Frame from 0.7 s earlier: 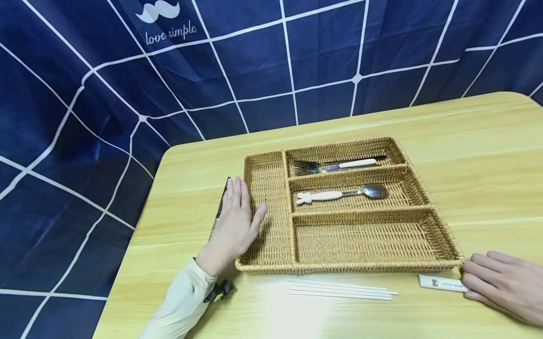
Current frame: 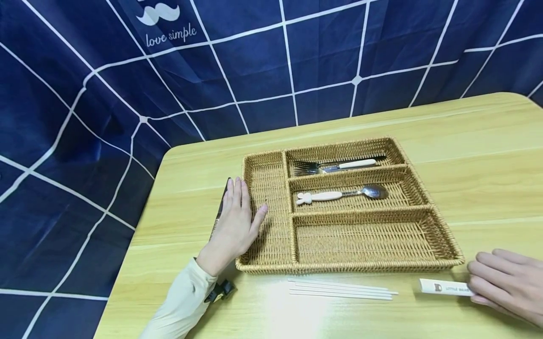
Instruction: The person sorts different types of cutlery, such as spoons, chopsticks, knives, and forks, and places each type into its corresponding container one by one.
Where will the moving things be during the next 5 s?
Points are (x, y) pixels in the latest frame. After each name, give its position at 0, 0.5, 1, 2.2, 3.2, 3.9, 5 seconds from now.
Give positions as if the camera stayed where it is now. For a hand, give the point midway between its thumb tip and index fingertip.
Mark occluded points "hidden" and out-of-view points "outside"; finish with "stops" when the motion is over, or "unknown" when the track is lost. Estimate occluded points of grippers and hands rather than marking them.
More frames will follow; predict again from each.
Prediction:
spoon with white bear-print handle: (469, 289) (454, 259) (396, 212) (338, 192) (338, 208) (349, 208) (349, 208)
right hand: (488, 295) (470, 263) (415, 215) (346, 191) (347, 203) (369, 212) (354, 329)

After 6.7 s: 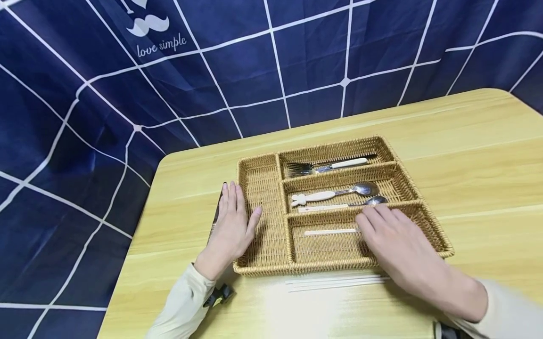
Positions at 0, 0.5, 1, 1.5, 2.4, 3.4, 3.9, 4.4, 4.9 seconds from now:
white chopstick: (337, 286) (337, 286) (337, 286) (335, 287) (337, 296) (353, 237) (362, 234) (355, 226) (356, 226)
right hand: (387, 234) (381, 222) (367, 236) (356, 286) (346, 311) (386, 239) (381, 235) (371, 225) (352, 288)

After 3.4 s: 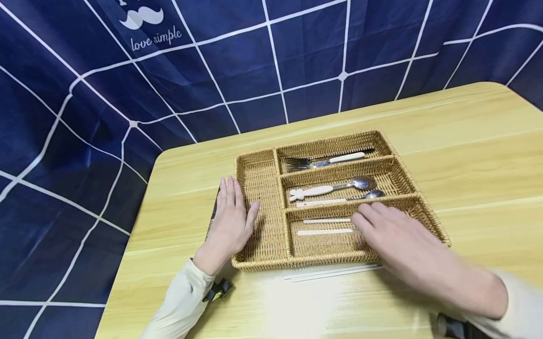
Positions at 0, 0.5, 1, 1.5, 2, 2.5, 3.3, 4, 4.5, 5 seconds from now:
white chopstick: (351, 231) (359, 228) (352, 219) stops
white chopstick: (339, 274) (339, 274) (339, 274) (339, 274) (339, 274) (334, 276) (351, 281) (350, 283) (353, 284) (366, 293)
right hand: (383, 232) (378, 228) (369, 219) (350, 280) (338, 301) (359, 281) (377, 290) (360, 300) stops

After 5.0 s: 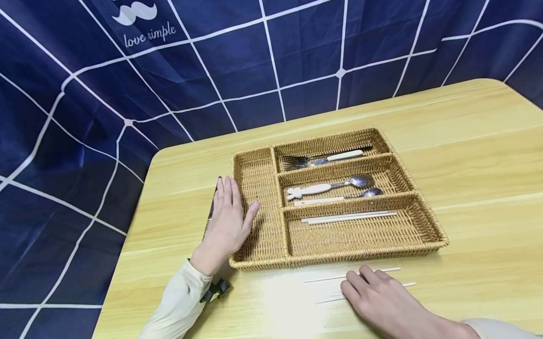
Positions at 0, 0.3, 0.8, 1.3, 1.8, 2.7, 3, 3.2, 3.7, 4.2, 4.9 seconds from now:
white chopstick: (365, 293) (369, 294) (368, 247) (367, 226) (358, 222) (357, 217) stops
white chopstick: (351, 276) (351, 276) (351, 276) (351, 276) (351, 276) (351, 276) (351, 276) (353, 273) (353, 273) (356, 277) (360, 289)
right hand: (358, 301) (362, 294) (376, 252) (372, 232) (370, 223) (357, 233) (356, 274) (359, 286) (351, 311) (352, 308) (354, 293)

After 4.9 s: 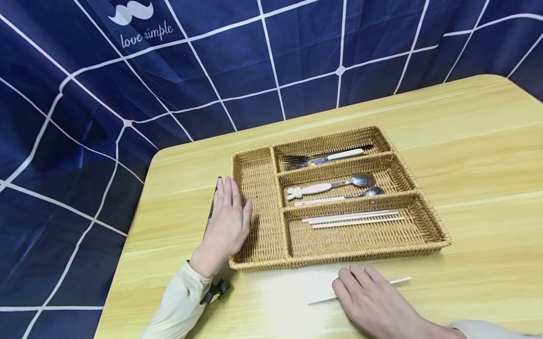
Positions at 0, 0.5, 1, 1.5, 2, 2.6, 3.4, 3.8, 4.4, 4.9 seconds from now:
white chopstick: (360, 291) (368, 278) (377, 235) (366, 216) (356, 218) stops
right hand: (354, 294) (365, 277) (387, 240) (376, 220) (369, 217) (414, 170) (420, 146) (414, 148) unknown

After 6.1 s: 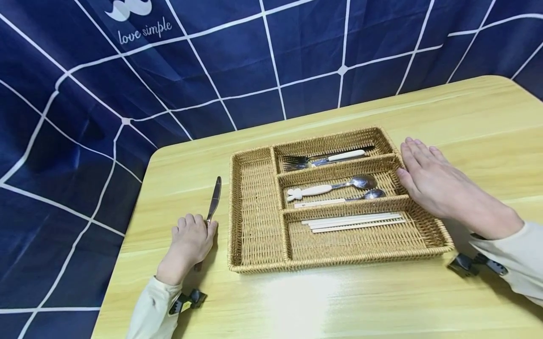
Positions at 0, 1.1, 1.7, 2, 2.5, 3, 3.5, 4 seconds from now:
metal table knife: (208, 222) (207, 221) (205, 215) (204, 212) (202, 209) (204, 210) (208, 208) (210, 208)
left hand: (213, 228) (211, 225) (209, 220) (208, 217) (206, 215) (208, 214) (211, 213) (213, 212)

